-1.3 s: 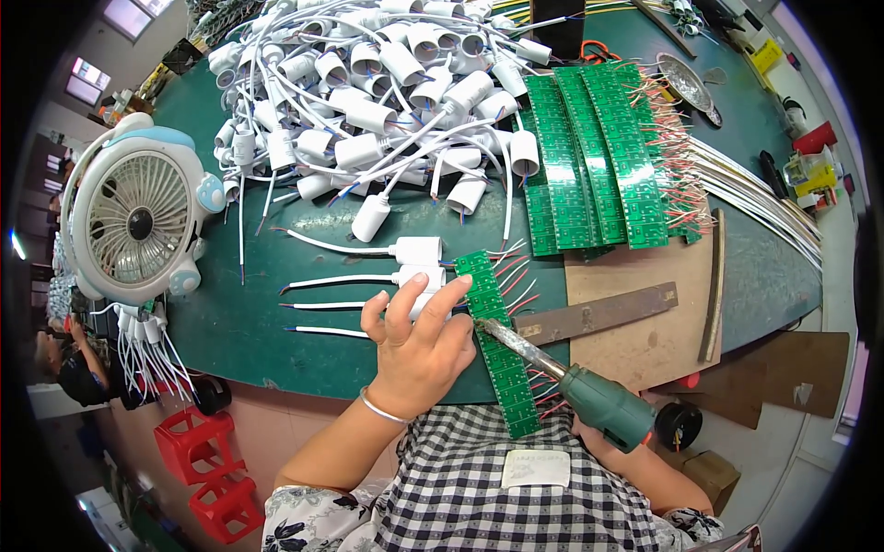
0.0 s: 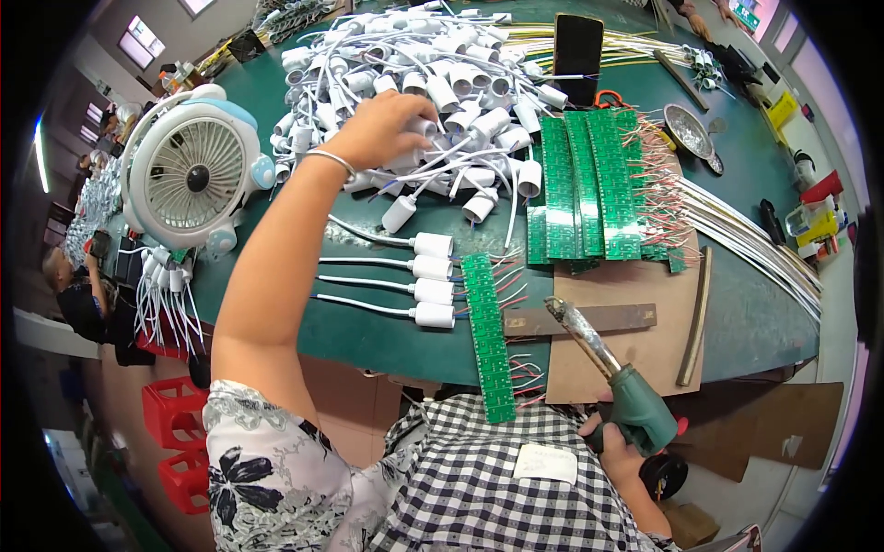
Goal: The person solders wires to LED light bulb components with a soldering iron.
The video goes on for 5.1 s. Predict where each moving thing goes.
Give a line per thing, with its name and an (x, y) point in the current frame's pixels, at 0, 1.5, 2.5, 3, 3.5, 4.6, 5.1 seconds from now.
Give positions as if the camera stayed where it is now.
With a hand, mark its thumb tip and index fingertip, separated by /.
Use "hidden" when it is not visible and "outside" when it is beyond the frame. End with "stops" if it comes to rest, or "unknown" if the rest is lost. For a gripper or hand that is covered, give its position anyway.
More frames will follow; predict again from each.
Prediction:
green soldering gun: (633, 396) (579, 413) (587, 417) (574, 412) (575, 409) (586, 408) (596, 406)
white lamp socket with wire: (418, 127) (449, 345) (450, 345) (450, 345) (450, 345) hidden hidden
left hand: (420, 146)/(431, 119) (458, 341)/(454, 342) (455, 343)/(453, 342) unknown
right hand: (605, 426)/(613, 389) (556, 435)/(561, 418) (558, 435)/(558, 426) (558, 428)/(560, 418) stops

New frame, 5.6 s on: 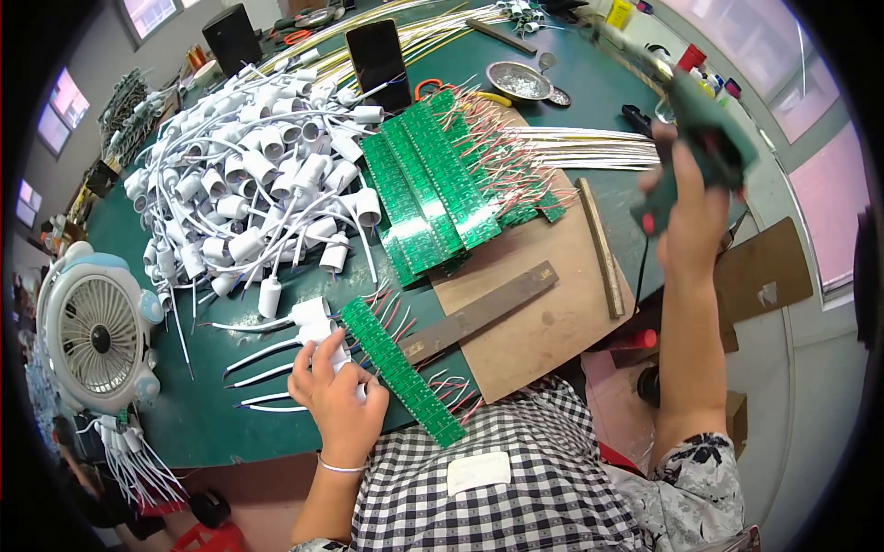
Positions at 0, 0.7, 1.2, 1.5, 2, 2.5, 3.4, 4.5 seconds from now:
green soldering gun: (698, 127) (694, 205) (677, 279) (668, 281) (557, 378) (540, 403) (536, 404) (524, 404)
white lamp socket with wire: hidden hidden (276, 150) (71, 148) (371, 421) (378, 404) stops
left hand: (368, 385)/(364, 390) (363, 377)/(357, 368) (271, 170)/(275, 145) (73, 132)/(82, 116) (391, 415)/(388, 412) (385, 396)/(382, 400) stops
right hand: (673, 147)/(658, 132) (681, 226)/(674, 205) (665, 311)/(663, 279) (656, 315)/(652, 282) (551, 420)/(540, 376) (531, 435)/(522, 409) (520, 427)/(516, 414) (519, 430)/(515, 410)

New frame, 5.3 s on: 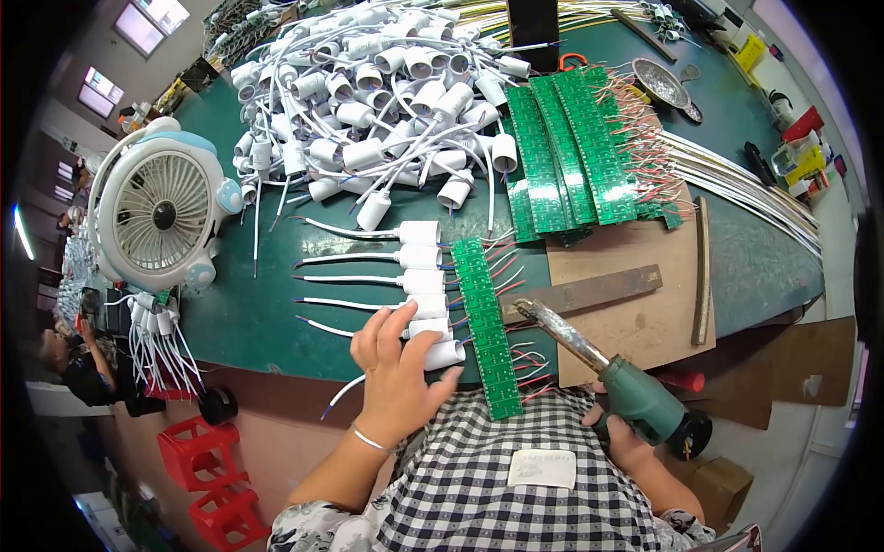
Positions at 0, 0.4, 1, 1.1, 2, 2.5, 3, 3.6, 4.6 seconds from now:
green soldering gun: (627, 386) (646, 366) (645, 363) (645, 363) (627, 396) (604, 416) (594, 410) (598, 405) (541, 331)
white lamp socket with wire: (443, 355) (457, 316) (461, 306) stops
white lamp socket with wire: hidden hidden (364, 106) (354, 96) (436, 376) (449, 373) (445, 371) hidden (444, 366)
left hand: (447, 370)/(438, 343) (424, 312)/(439, 303) (387, 112)/(348, 132) (375, 112)/(347, 126) (450, 373)/(451, 364) stops
right hand: (604, 419)/(603, 380) (623, 401)/(624, 365) (626, 398)/(626, 366) (625, 399)/(625, 368) (608, 430)/(601, 392) (584, 442)/(585, 422) (577, 435)/(582, 417) (581, 435)/(582, 413) (534, 379)/(535, 288)

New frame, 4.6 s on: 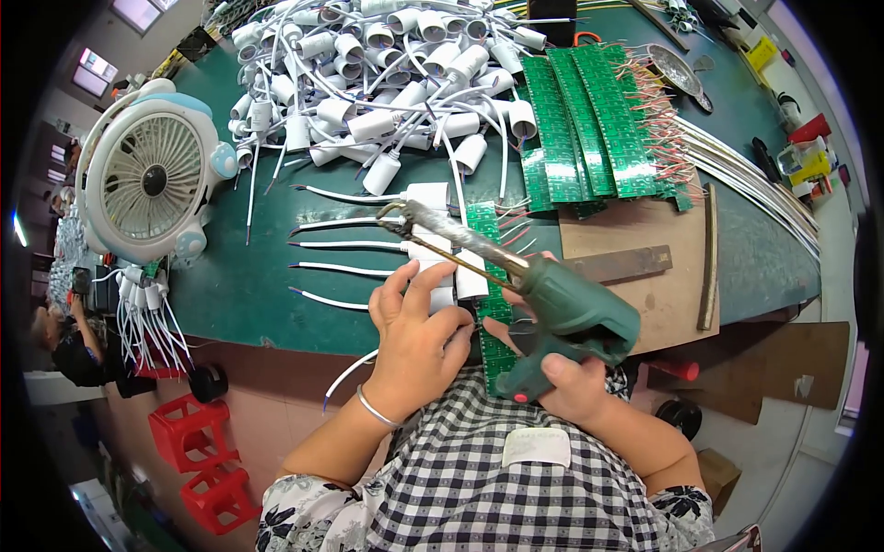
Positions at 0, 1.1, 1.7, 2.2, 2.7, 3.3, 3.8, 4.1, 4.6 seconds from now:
green soldering gun: (555, 304) (594, 395) (643, 369) (656, 356) (663, 349) (648, 361) (631, 350) (554, 319) (521, 322)
white lamp socket with wire: (372, 124) (372, 124) (372, 124) (372, 124) (370, 124) (281, 424) (468, 379) (481, 380) (469, 387)
left hand: (461, 335)/(461, 326) (460, 337)/(461, 331) (464, 334)/(458, 330) (481, 399)/(474, 342) (378, 142)/(359, 117) (298, 354)/(234, 314) (471, 387)/(479, 362) (499, 385)/(502, 367) (487, 386)/(486, 374)
right hand: (549, 355)/(547, 259) (583, 416)/(586, 397) (623, 404)/(617, 359) (627, 393)/(630, 345) (644, 386)/(648, 343) (630, 396)/(630, 352) (611, 395)/(586, 363) (521, 382)/(527, 343) (503, 381)/(508, 357)

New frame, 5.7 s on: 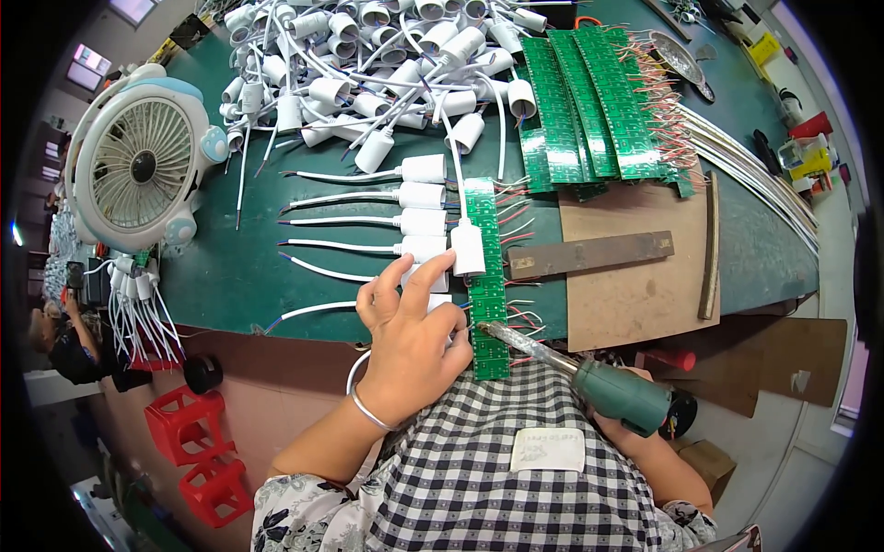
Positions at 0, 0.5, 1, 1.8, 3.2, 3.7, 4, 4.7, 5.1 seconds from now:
green soldering gun: (604, 386) (612, 384) (614, 380) (598, 383) (668, 343) (673, 357) (664, 358) (622, 398) (610, 402)
white lamp socket with wire: (447, 341) (449, 341) (447, 340) (450, 335) (445, 315) stops
white lamp socket with wire: hidden hidden hidden hidden (323, 93) (322, 14) (258, 252) (439, 363) (442, 362)
left hand: (451, 337)/(451, 335) (453, 338)/(451, 335) (452, 337)/(450, 334) (453, 334)/(453, 329) (316, 112)/(332, 91) (329, 24)/outside (305, 243)/(259, 186) (461, 362)/(457, 356) (462, 358)/(458, 356)
right hand: (587, 411)/(590, 390) (584, 409)/(591, 386) (591, 406)/(595, 381) (582, 413)/(586, 390) (648, 376)/(644, 338) (655, 388)/(652, 347) (648, 387)/(645, 341) (599, 423)/(606, 396) (591, 431)/(604, 395)

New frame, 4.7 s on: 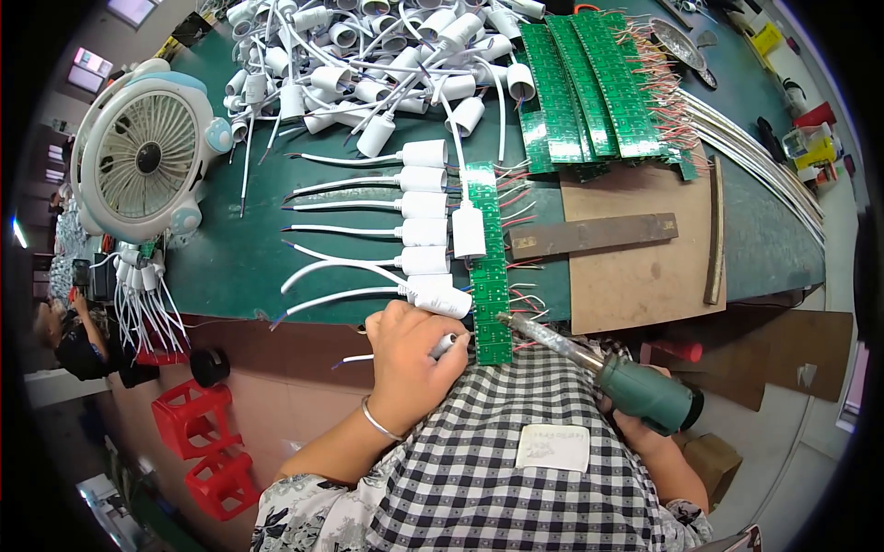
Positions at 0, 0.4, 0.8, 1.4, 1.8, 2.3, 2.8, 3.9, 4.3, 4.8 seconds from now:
green soldering gun: (627, 384) (615, 387) (611, 383) (607, 381) (617, 379) (609, 380) (633, 371) hidden (771, 80) (681, 358)

